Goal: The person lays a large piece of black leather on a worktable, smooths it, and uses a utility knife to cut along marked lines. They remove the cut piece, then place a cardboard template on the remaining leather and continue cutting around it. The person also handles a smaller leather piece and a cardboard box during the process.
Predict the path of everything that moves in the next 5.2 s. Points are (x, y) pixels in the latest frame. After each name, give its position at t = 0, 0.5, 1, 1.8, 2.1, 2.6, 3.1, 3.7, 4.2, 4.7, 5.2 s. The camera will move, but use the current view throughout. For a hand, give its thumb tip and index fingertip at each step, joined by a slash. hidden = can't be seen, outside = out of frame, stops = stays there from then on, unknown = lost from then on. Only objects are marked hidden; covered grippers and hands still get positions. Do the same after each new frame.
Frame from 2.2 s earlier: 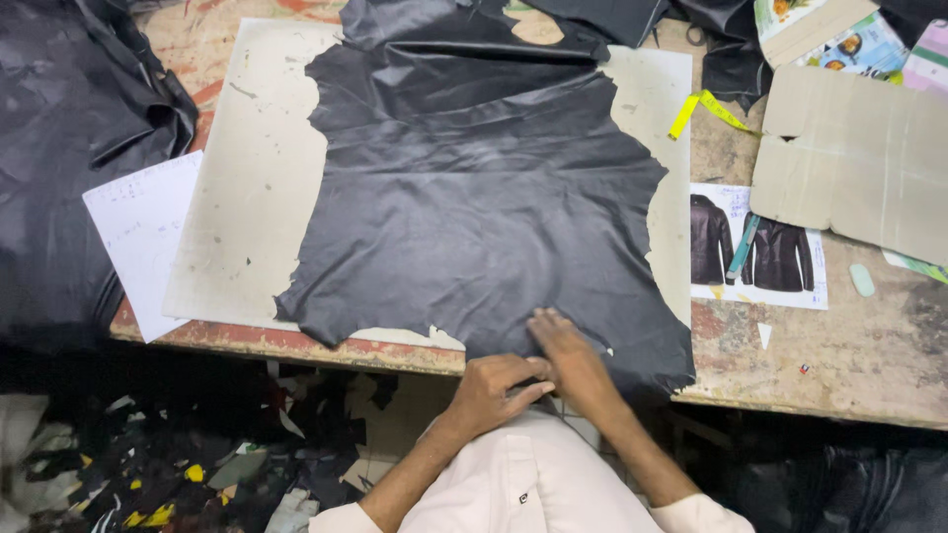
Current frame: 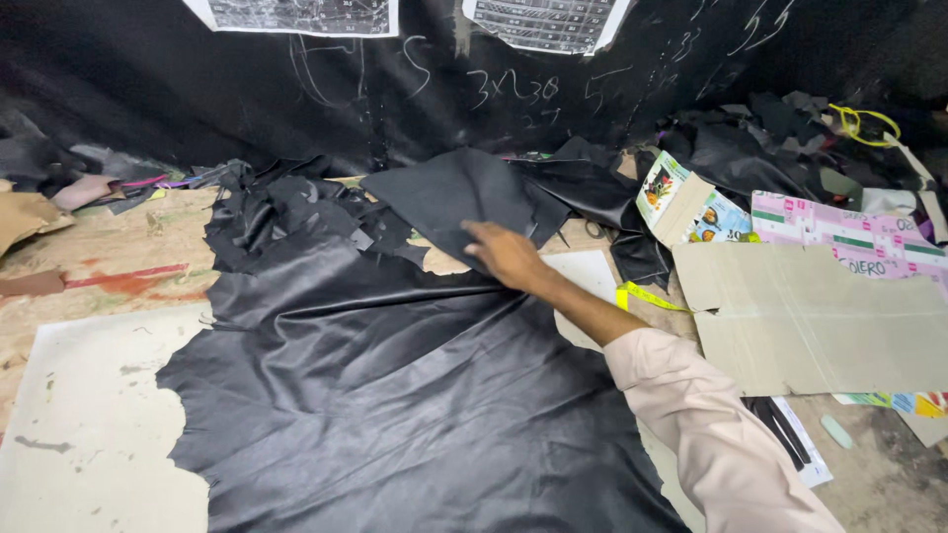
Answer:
cut black leather jacket panel: (595, 192) (634, 199) (705, 220) (484, 470) (484, 509) outside (462, 458) (453, 487) (481, 485) (462, 468) (463, 472)
right hand: (479, 248)/(472, 221) (662, 154)/(662, 146) (696, 140)/(674, 148) outside/(574, 506) outside outside (627, 508)/(629, 501) (645, 510)/(634, 486) (650, 529)/(639, 515) (645, 525)/(635, 509) outside

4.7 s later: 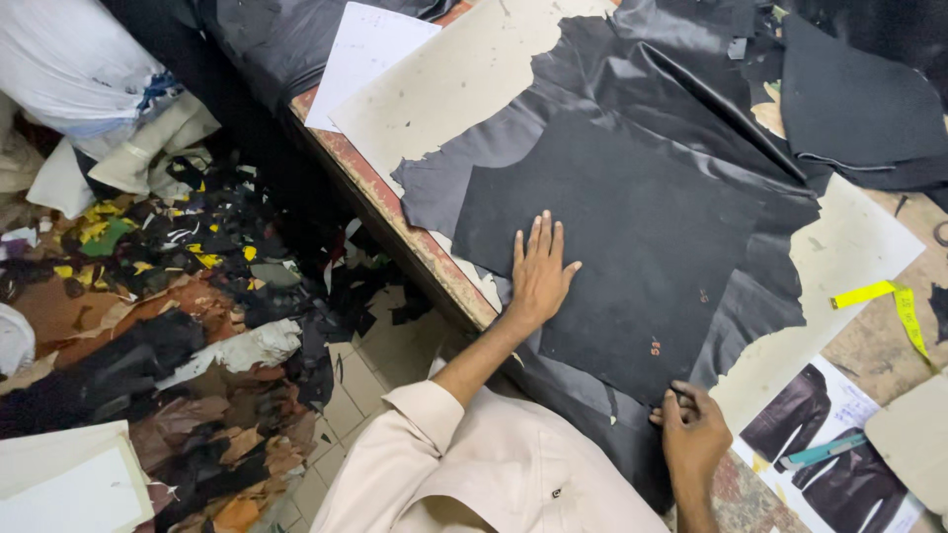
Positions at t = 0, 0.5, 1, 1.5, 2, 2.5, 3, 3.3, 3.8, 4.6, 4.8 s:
cut black leather jacket panel: (615, 244) (612, 246) (596, 238) (594, 229) (596, 235) (586, 235) stops
left hand: (577, 259)/(553, 216) (582, 239)/(551, 188) (569, 229)/(533, 177) (567, 230)/(529, 178) (565, 232)/(529, 178) (555, 228)/(525, 173) stops
right hand: (670, 394)/(676, 384) (652, 403)/(660, 392) (646, 385)/(650, 376) (650, 385)/(655, 374) (638, 394)/(647, 376) (611, 396)/(621, 380) (626, 352)/(621, 346) (614, 393)/(614, 384) (572, 389)/(575, 374) (656, 330)/(654, 301) (696, 264)/(711, 226)

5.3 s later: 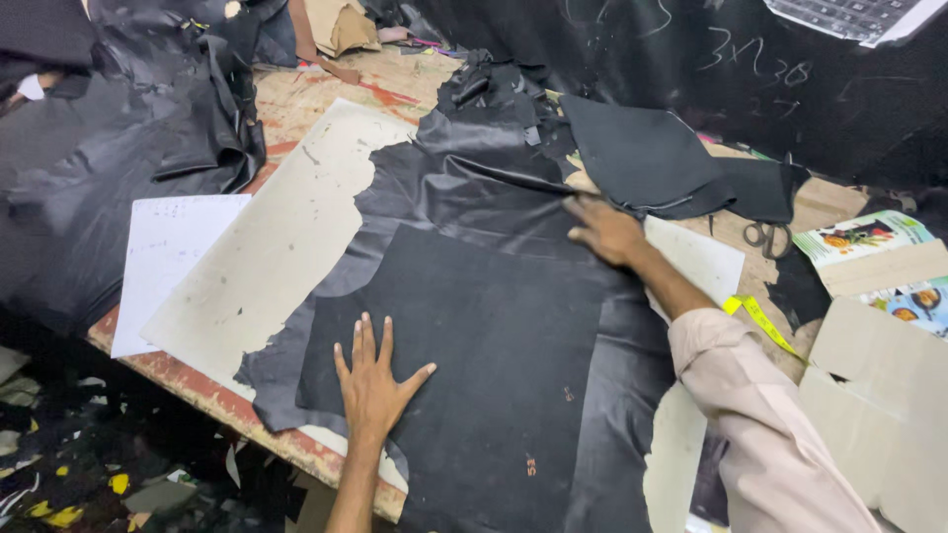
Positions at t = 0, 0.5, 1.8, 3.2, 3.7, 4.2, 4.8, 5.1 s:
right hand: (567, 241)/(563, 202) (523, 160)/(530, 133) (574, 310)/(569, 266) (580, 516)/(583, 472) (633, 482)/(647, 449) (633, 485)/(641, 455) stops

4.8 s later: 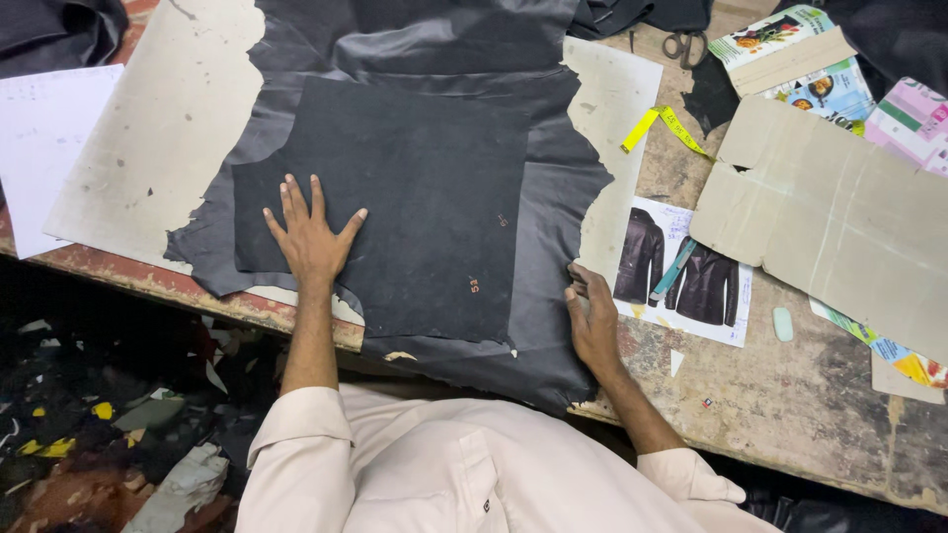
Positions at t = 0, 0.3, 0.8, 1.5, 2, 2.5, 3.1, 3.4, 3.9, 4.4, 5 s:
left hand: (366, 212)/(311, 178) (366, 212)/(312, 176) (367, 212)/(312, 177) (367, 212)/(312, 177) (367, 211)/(312, 177) (368, 212)/(312, 176) (366, 213)/(311, 177) (364, 212)/(312, 178) (353, 208)/(344, 204) (351, 211)/(345, 206) (384, 227)/(369, 202)
right hand: (568, 289)/(574, 265) (562, 292)/(569, 268) (544, 300)/(555, 274) (587, 284)/(594, 260) (581, 284)/(593, 259) (580, 285)/(589, 261) (571, 289)/(579, 263) (567, 290)/(573, 265) (538, 296)/(544, 272) (483, 317)/(481, 282) (479, 316)/(479, 282)

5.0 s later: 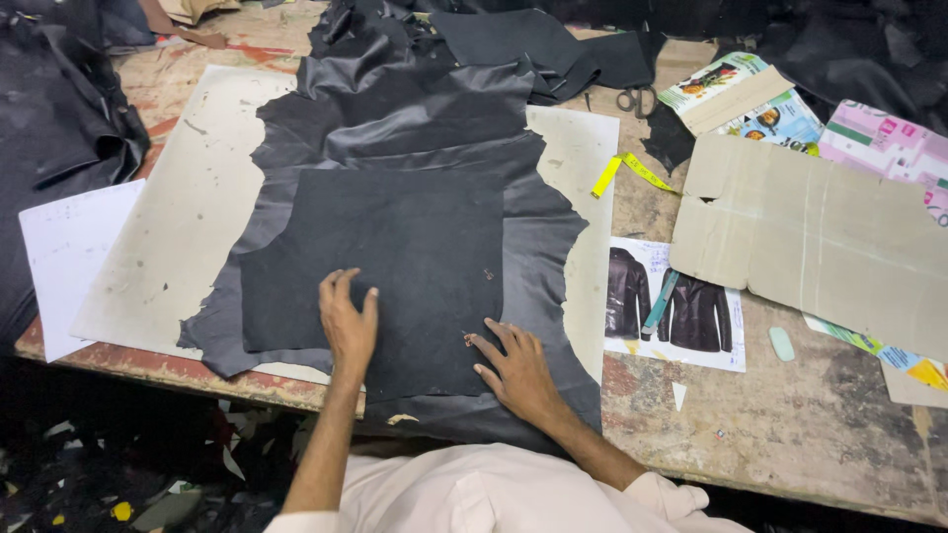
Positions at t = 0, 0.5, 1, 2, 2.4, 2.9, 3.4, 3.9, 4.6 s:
left hand: (378, 293)/(363, 272) (420, 501)/(423, 476) (416, 498)/(414, 481) (414, 484)/(413, 471) (414, 485)/(413, 473) (413, 487)/(413, 476) (413, 486)/(412, 476) (412, 482)/(410, 474) (393, 465)/(396, 460)
right hand: (478, 369)/(474, 336) (477, 370)/(474, 337) (479, 367)/(475, 337) (479, 368)/(475, 336) (479, 367)/(475, 335) (480, 367)/(476, 335) (480, 367)/(476, 336) (481, 365)/(476, 336) (505, 339)/(491, 330)

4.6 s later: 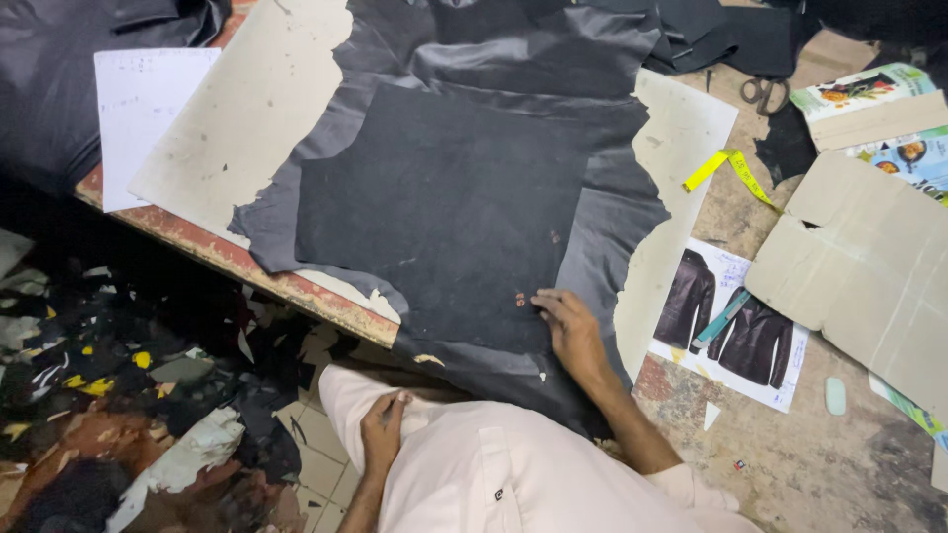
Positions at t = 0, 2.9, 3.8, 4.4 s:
large black leather hide: (486, 101) (486, 101) (486, 179) (484, 195)
cut black leather jacket panel: (452, 215) (521, 193) (818, 226) hidden
left hand: (401, 397)/(405, 393) outside (282, 291)/(254, 262) (283, 258)/(263, 241)
right hand: (547, 311)/(536, 299) (518, 255)/(515, 204) (819, 245)/(821, 237) (499, 363)/(493, 348)

